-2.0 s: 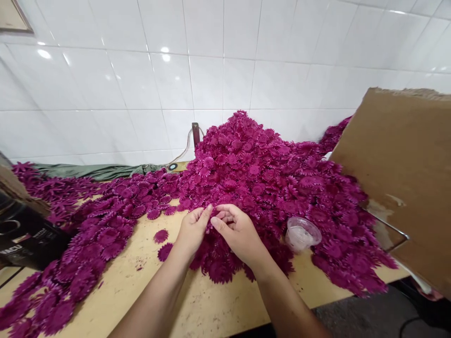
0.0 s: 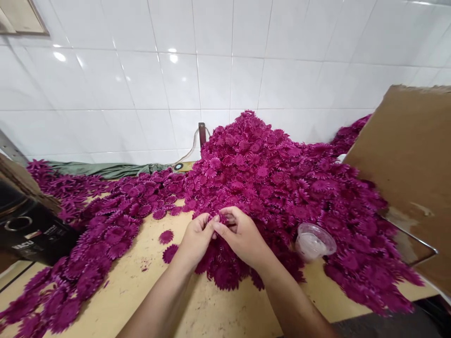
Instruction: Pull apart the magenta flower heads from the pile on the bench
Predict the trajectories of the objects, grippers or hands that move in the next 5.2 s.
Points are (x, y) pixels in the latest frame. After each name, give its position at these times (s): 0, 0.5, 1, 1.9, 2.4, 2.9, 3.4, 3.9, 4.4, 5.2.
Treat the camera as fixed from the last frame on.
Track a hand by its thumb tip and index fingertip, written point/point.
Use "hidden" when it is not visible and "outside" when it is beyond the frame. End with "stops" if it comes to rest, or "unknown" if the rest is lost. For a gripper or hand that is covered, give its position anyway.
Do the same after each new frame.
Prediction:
stack of magenta flower heads: (216, 221) (210, 223) (209, 218) (219, 223) (195, 210) (211, 217) (218, 218) (200, 210) (183, 209) (212, 219)
left hand: (225, 216)/(215, 229) (221, 219)/(213, 232) (214, 212)/(207, 227) (224, 221)/(224, 223) (202, 208)/(197, 214) (214, 218)/(212, 218) (222, 220)/(223, 219) (203, 209)/(201, 214) (190, 206)/(183, 215) (215, 212)/(218, 209)
right hand: (216, 224)/(218, 215) (244, 195)/(250, 198) (228, 215)/(230, 207) (226, 213)/(229, 210) (238, 207)/(239, 202) (221, 214)/(224, 214) (220, 211)/(230, 225) (229, 209)/(231, 220) (235, 209)/(235, 216) (232, 194)/(232, 206)

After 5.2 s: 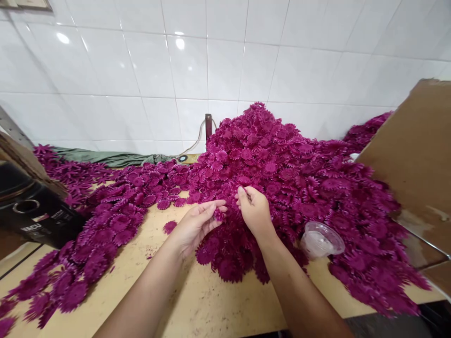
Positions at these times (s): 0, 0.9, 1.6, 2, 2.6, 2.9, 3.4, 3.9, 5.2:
stack of magenta flower heads: (176, 244) (176, 244) (176, 244) (176, 244) (167, 248) (177, 227) (174, 229) (181, 225) (212, 233)
left hand: (222, 206)/(225, 203) (225, 214)/(222, 203) (229, 191)/(230, 185) (179, 223)/(183, 218) (168, 213)/(170, 209) (173, 217)/(176, 232) (178, 228)/(176, 226) (184, 223)/(182, 230) (218, 232)/(213, 236)
right hand: (240, 188)/(238, 200) (235, 194)/(236, 206) (245, 185)/(242, 175) (250, 201)/(246, 199) (178, 251)/(171, 249) (188, 228)/(183, 233) (177, 232)/(181, 225) (187, 225)/(185, 224) (251, 190)/(249, 192)

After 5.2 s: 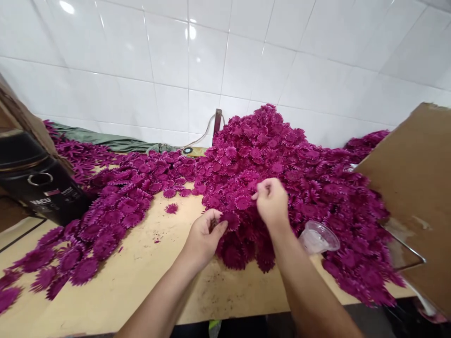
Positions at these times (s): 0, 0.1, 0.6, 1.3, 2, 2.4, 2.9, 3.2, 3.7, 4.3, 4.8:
stack of magenta flower heads: (227, 222) (224, 220) (225, 216) (219, 218) (226, 214) (222, 223) (218, 212) (222, 218) (223, 223) (222, 226) (218, 228)
magenta flower head: (254, 191) (274, 178) hidden hidden hidden hidden hidden hidden hidden hidden hidden
left hand: (233, 221)/(226, 225) (229, 220)/(222, 224) (229, 210)/(218, 223) (226, 213)/(220, 221) (234, 216)/(229, 222) (229, 219)/(223, 226) (223, 209)/(213, 222) (226, 210)/(216, 225) (227, 225)/(225, 224) (225, 216)/(217, 234) (225, 223)/(215, 233)
right hand: (261, 186)/(259, 188) (270, 180)/(271, 176) (222, 222)/(219, 211) (266, 178)/(260, 170) (229, 213)/(222, 210) (260, 178)/(253, 176) (219, 217)/(216, 205) (222, 216)/(223, 217) (266, 182)/(260, 172) (223, 229)/(217, 221) (265, 179)/(261, 173)

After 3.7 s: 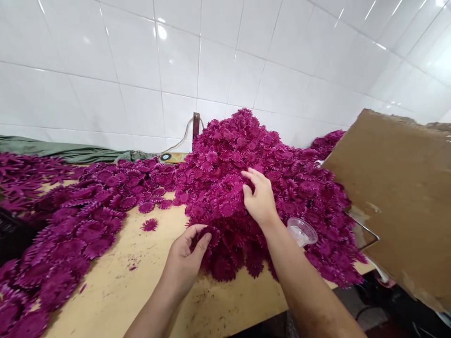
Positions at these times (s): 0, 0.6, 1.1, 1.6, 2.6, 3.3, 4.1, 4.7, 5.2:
stack of magenta flower heads: (209, 236) (208, 239) (203, 243) (204, 233) (198, 232) (192, 240) (201, 235) (201, 235) (208, 231)
left hand: (213, 237)/(211, 235) (210, 227)/(203, 249) (210, 236)/(200, 248) (210, 223)/(203, 238) (203, 219)/(197, 239) (199, 238)/(196, 246) (205, 228)/(196, 248) (203, 230)/(199, 250) (203, 231)/(206, 225)
right hand: (248, 185)/(242, 176) (209, 242)/(202, 234) (247, 182)/(243, 176) (203, 239)/(199, 229) (197, 240)/(196, 235) (253, 179)/(253, 174) (203, 236)/(211, 242) (207, 225)/(203, 213) (212, 225)/(218, 240)

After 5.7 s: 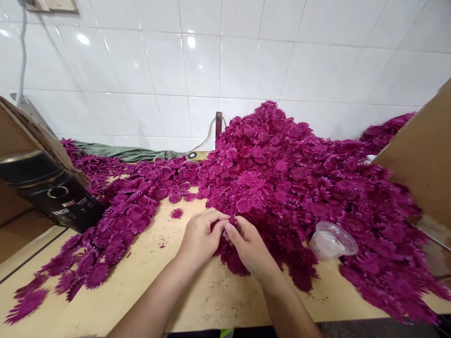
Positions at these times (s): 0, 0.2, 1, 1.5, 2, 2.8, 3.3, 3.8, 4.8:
stack of magenta flower heads: (228, 224) (229, 220) (240, 233) (230, 229) (247, 243) (227, 270) (264, 242) (257, 247) (231, 233)
magenta flower head: hidden hidden hidden hidden (224, 208) (204, 192) hidden hidden hidden
left hand: (223, 222)/(233, 225) (217, 206)/(220, 215) (237, 234)/(244, 233) (220, 210)/(222, 217) (221, 211)/(223, 211) (199, 196)/(199, 201) (249, 233)/(250, 231) (261, 244)/(255, 240) (235, 236)/(233, 222)
right hand: (227, 222)/(227, 231) (224, 233)/(229, 243) (239, 227)/(244, 246) (231, 239)/(238, 255) (249, 237)/(248, 240) (230, 265)/(231, 271) (265, 240)/(262, 249) (267, 238)/(262, 257) (236, 229)/(233, 237)

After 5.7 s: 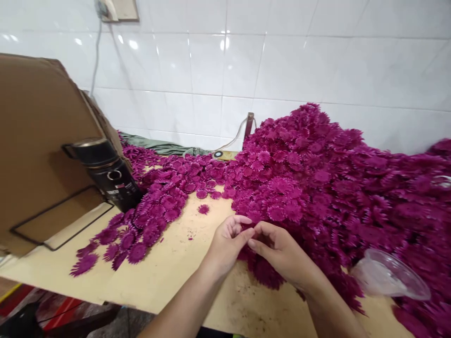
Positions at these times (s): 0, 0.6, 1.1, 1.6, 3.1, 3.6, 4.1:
stack of magenta flower heads: (249, 231) (222, 227) (235, 228) (237, 228) (235, 227) (250, 237) (240, 237)
left hand: (256, 229)/(249, 224) (230, 224)/(224, 208) (244, 225)/(237, 218) (246, 228)/(239, 217) (249, 222)/(239, 237) (259, 229)/(240, 246) (247, 228)/(239, 251)
right hand: (247, 238)/(249, 244) (315, 187)/(316, 184) (236, 235)/(234, 234) (245, 223)/(246, 232) (294, 282)/(286, 294) (255, 236)/(250, 236) (312, 211)/(308, 220)

